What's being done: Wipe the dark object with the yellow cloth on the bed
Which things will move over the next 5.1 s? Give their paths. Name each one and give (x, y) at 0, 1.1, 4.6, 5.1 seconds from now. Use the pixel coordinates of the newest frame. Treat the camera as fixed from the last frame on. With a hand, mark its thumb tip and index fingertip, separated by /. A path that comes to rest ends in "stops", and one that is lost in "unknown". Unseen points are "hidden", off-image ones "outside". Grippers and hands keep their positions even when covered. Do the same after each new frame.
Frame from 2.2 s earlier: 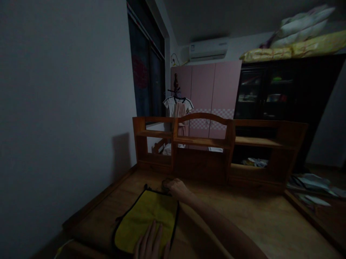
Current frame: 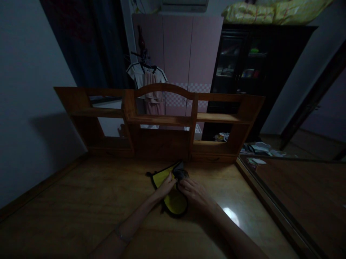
left hand: (178, 178)/(178, 170) (179, 177)/(180, 174) (177, 177)/(177, 175) (174, 176)/(174, 176)
right hand: (183, 193)/(176, 188) (185, 194)/(186, 173) (187, 178)/(185, 179) (174, 194)/(182, 170)

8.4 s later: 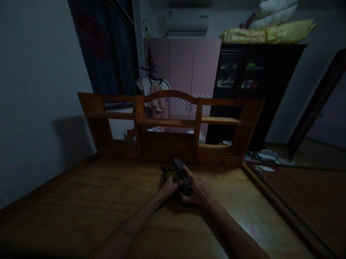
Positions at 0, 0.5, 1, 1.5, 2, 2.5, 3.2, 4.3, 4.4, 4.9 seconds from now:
yellow and grey cloth with black trim: (176, 176) (178, 178) (179, 179) (180, 181) (180, 181) (180, 179) (179, 178) (179, 177) (179, 177) (182, 190)
small dark glass cup: (186, 184) (187, 178) (188, 179) (190, 178) (190, 180) (190, 180) (191, 178) (188, 184) (188, 184) (185, 181)
left hand: (183, 181)/(182, 171) (181, 176)/(181, 171) (182, 173)/(181, 171) (177, 177)/(176, 169) (178, 171)/(182, 171) (182, 173)/(180, 168) (176, 170)/(180, 170) unknown
right hand: (182, 194)/(187, 167) (186, 180)/(193, 162) (189, 177)/(190, 164) (188, 183)/(191, 165) (187, 187)/(190, 167) (186, 189)/(186, 167) (187, 186)/(190, 166) (185, 191)/(187, 170) (185, 192)/(187, 170) (182, 192)/(185, 171)

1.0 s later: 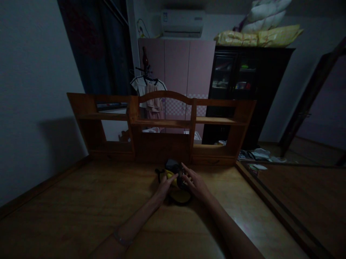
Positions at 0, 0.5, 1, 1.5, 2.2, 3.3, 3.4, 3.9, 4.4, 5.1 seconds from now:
yellow and grey cloth with black trim: (174, 180) (175, 181) (175, 182) (175, 179) (174, 179) (174, 178) (174, 178) (177, 191) (176, 193) (177, 196)
right hand: (184, 178)/(185, 164) (183, 183)/(186, 166) (182, 187)/(184, 167) (181, 190)/(181, 167) (182, 186)/(185, 166) (180, 192)/(181, 170) (179, 193)/(181, 170) (177, 193)/(179, 171) (178, 191)/(179, 169) (183, 179)/(183, 167)

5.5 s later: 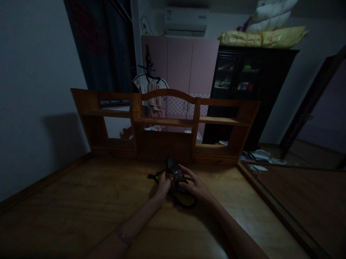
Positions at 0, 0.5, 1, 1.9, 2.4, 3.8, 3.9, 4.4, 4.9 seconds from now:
yellow and grey cloth with black trim: (174, 186) (179, 193) (179, 194) (176, 198) (176, 197) hidden hidden (177, 199) (177, 202)
small dark glass cup: (177, 176) (182, 173) (184, 172) (184, 177) (182, 174) (182, 171) (181, 175) (185, 178) (186, 179)
left hand: (174, 177)/(173, 168) (178, 179)/(180, 173) (181, 178)/(182, 172) (183, 177)/(185, 178) (181, 176)/(182, 175) unknown
right hand: (182, 184)/(182, 167) (184, 183)/(185, 164) (185, 180)/(185, 165) (188, 172)/(187, 162) (184, 178)/(185, 162) (187, 175)/(188, 161) (184, 180)/(186, 163) (182, 189)/(186, 167) (182, 189)/(186, 169)

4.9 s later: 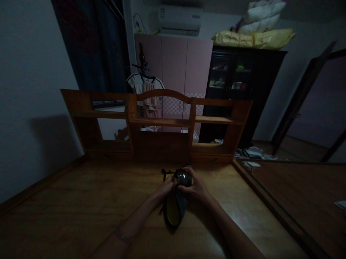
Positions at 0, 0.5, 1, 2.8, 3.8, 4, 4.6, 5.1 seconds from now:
yellow and grey cloth with black trim: (175, 201) (176, 201) (175, 199) hidden (168, 179) (170, 179) (165, 189) (166, 189)
right hand: (180, 188)/(183, 169) (182, 186)/(183, 172) (181, 187)/(183, 168) (182, 181)/(187, 168) (178, 189)/(184, 167) (178, 189)/(184, 167) (174, 192)/(179, 171) (176, 188)/(183, 169)

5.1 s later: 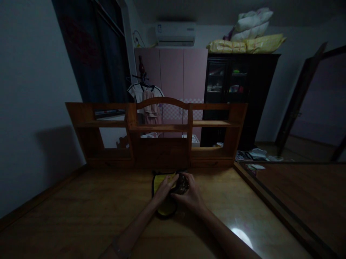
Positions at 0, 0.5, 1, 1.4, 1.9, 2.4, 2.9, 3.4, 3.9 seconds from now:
small dark glass cup: (182, 185) (184, 185) (180, 188) (177, 193) stops
left hand: (177, 178)/(176, 177) (178, 178)/(180, 179) (180, 189)/(181, 181) (177, 192)/(181, 182) (178, 192)/(181, 180) (180, 192)/(181, 179) (181, 191)/(183, 186) (180, 190)/(182, 189) (179, 191)/(181, 189)
right hand: (175, 194)/(182, 174) (176, 195)/(183, 174) (174, 202)/(180, 177) (174, 209)/(176, 180) (174, 207)/(178, 179) stops

